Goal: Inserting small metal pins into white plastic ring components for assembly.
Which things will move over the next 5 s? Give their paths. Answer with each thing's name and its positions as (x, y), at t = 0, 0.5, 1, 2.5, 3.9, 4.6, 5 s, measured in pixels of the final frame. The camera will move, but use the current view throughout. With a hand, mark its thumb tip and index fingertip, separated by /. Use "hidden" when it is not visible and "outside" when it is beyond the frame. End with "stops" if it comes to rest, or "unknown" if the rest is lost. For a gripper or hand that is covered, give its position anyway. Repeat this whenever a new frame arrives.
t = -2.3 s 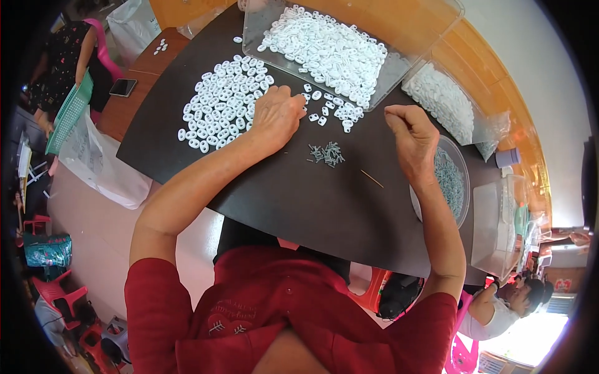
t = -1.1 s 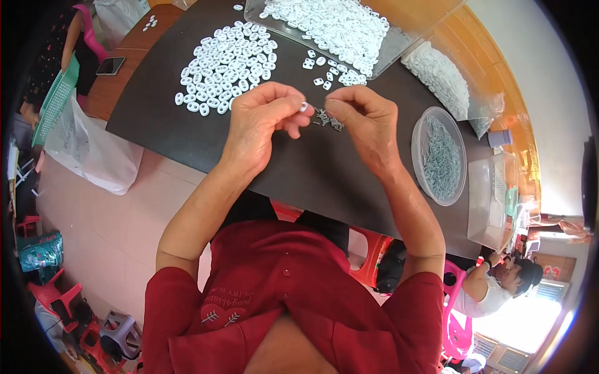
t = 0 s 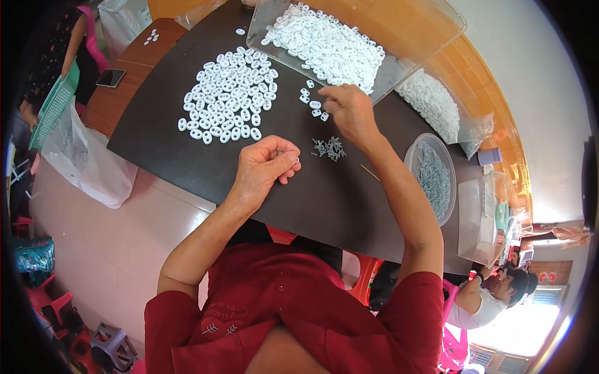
small white two-hole plastic insert: (298, 160) (296, 158) (295, 156) (295, 164) (289, 154) stops
small gray metal pin: hidden hidden hidden (300, 166) (293, 156) (293, 150) (293, 147)
left hand: (294, 152)/(296, 153) (292, 151)/(295, 152) (291, 150)/(295, 149) (296, 167)/(298, 166) (289, 154)/(293, 150) unknown
right hand: (328, 103)/(324, 94) (320, 153)/(320, 149) (318, 153)/(319, 153) (305, 171)/(307, 161) (300, 149)/(301, 150) (325, 101)/(324, 92) (315, 105)/(320, 103)

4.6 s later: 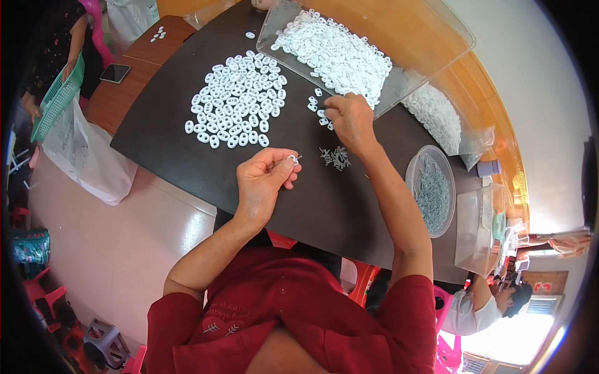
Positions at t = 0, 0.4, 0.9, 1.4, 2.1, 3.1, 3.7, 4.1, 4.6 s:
small white two-hole plastic insert: (294, 161) (293, 159) (292, 159) (297, 163) (308, 171) (308, 178) stops
small gray metal pin: (299, 159) (299, 156) (301, 158) (302, 160) (314, 169) (313, 176) (312, 176) hidden hidden
white oval plastic ring shell: hidden hidden (299, 150) (316, 157) (323, 170) (318, 169) (317, 172) (313, 175) (312, 172)
right hand: (331, 110)/(330, 102) (321, 114)/(326, 112) (305, 157)/(302, 144) (316, 161)/(318, 150) (327, 177)/(326, 167) (327, 173)/(324, 162) (323, 175)/(322, 166) (321, 178)/(318, 170) (313, 187)/(315, 169)

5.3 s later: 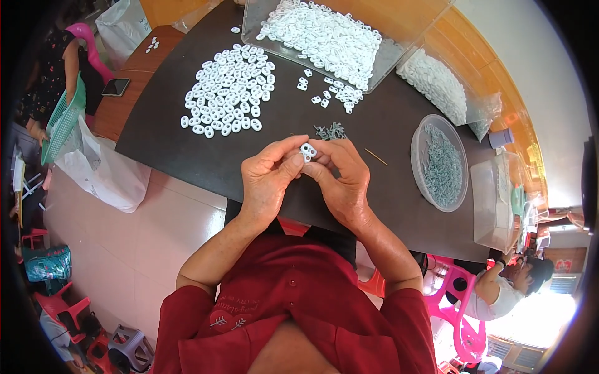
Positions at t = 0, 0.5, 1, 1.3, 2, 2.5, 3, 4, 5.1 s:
white oval plastic ring shell: (308, 151) (306, 153) (305, 151) (304, 156) (304, 158) (304, 161) (304, 163) (305, 166) hidden
left hand: (299, 156)/(304, 138) (300, 160)/(304, 143) (296, 159)/(301, 142) (298, 162)/(302, 143) (298, 163)/(299, 147) (298, 167)/(301, 148) (298, 173)/(300, 151) (303, 169)/(302, 156) (287, 92)/(296, 84)
right hand: (310, 164)/(311, 143) (308, 165)/(309, 144) (306, 165)/(309, 146) (305, 170)/(309, 150) (308, 165)/(313, 151) (308, 170)/(311, 153) (308, 170)/(311, 155) (307, 169)/(312, 159) (446, 75)/(450, 69)

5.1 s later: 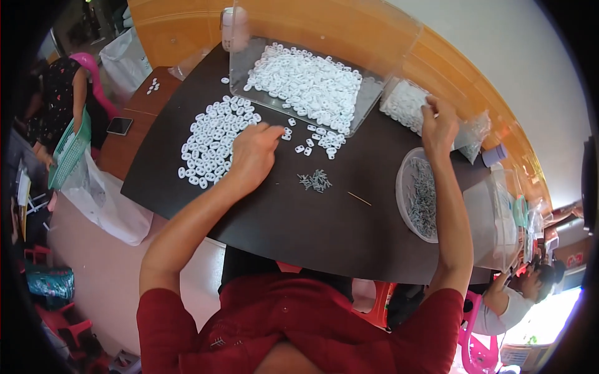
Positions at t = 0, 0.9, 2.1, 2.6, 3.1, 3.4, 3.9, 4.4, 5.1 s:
handful of white plastic inserts: (427, 107) (304, 150) stops
small white two-hole plastic insert: hidden hidden hidden (297, 167) (290, 175) (286, 182) (278, 195) (289, 210) (288, 206)
left hand: (272, 142)/(279, 135) (295, 136)/(304, 127) (282, 172)/(293, 169) (281, 169)/(285, 161) (282, 173)/(284, 169) (281, 177)/(285, 173) (275, 196)/(276, 192) (288, 208)/(289, 207) (286, 204)/(289, 204)
right hand: (426, 106)/(430, 99) (338, 150)/(332, 141) (323, 157)/(321, 152) (306, 160)/(309, 155) (302, 154)/(303, 147) (304, 155)/(304, 148) (333, 177)/(330, 173) (329, 193)/(327, 188) (319, 203)/(320, 200)

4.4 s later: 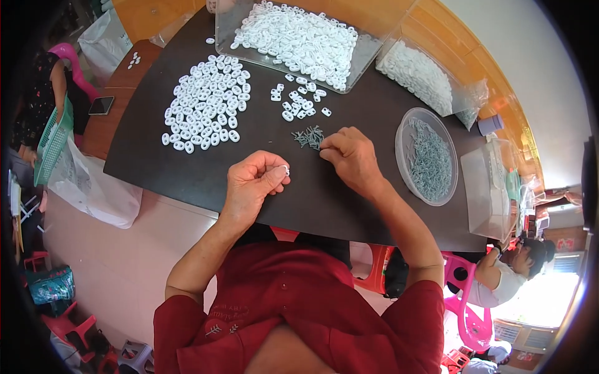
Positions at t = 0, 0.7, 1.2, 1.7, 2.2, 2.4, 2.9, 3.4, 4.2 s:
small white two-hole plastic insert: (285, 170) (284, 166) (285, 167) (286, 169) (283, 168) (281, 165) (282, 167) (277, 162) (273, 155)
small gray metal pin: hidden (308, 159) (290, 169) (291, 170) (288, 168) (286, 166) hidden hidden (279, 154)
left hand: (284, 168)/(285, 168) (282, 164)/(285, 164) (285, 167)/(288, 167) (287, 169)/(289, 170) (285, 169)/(287, 168) (280, 166)/(285, 163) (283, 170)/(285, 166) (278, 164)/(282, 160) (269, 155)/(274, 152)
right hand: (327, 152)/(325, 147) (317, 162)/(318, 159) (297, 173)/(297, 166) (297, 174)/(297, 167) (290, 171)/(292, 164) (291, 168)/(291, 161) (292, 165)/(291, 165) (288, 160)/(287, 160) (291, 117)/(292, 115)

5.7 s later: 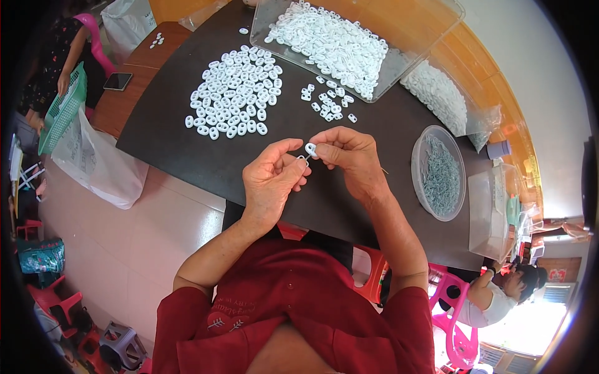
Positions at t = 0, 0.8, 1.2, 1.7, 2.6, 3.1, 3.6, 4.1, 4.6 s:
small white two-hole plastic insert: (302, 160) (299, 160) (298, 159) (298, 159) (305, 162) (311, 168) (310, 175) (307, 176) (308, 179)
white oval plastic ring shell: (312, 150) (305, 151) (304, 154) (303, 154) (306, 156) (311, 161) (311, 167) (307, 169) (308, 173)
left hand: (302, 162)/(301, 143) (298, 162)/(297, 143) (299, 163)/(297, 141) (295, 160)/(297, 142) (296, 162)/(302, 147) (302, 164)/(308, 151) (304, 173)/(308, 154) (301, 173)/(304, 158) (302, 178)/(304, 162)
right hand: (318, 148)/(315, 141) (310, 150)/(308, 143) (311, 154)/(307, 147) (304, 168)/(304, 150) (311, 167)/(311, 148) (311, 174)/(317, 153) (310, 180)/(315, 160) stops

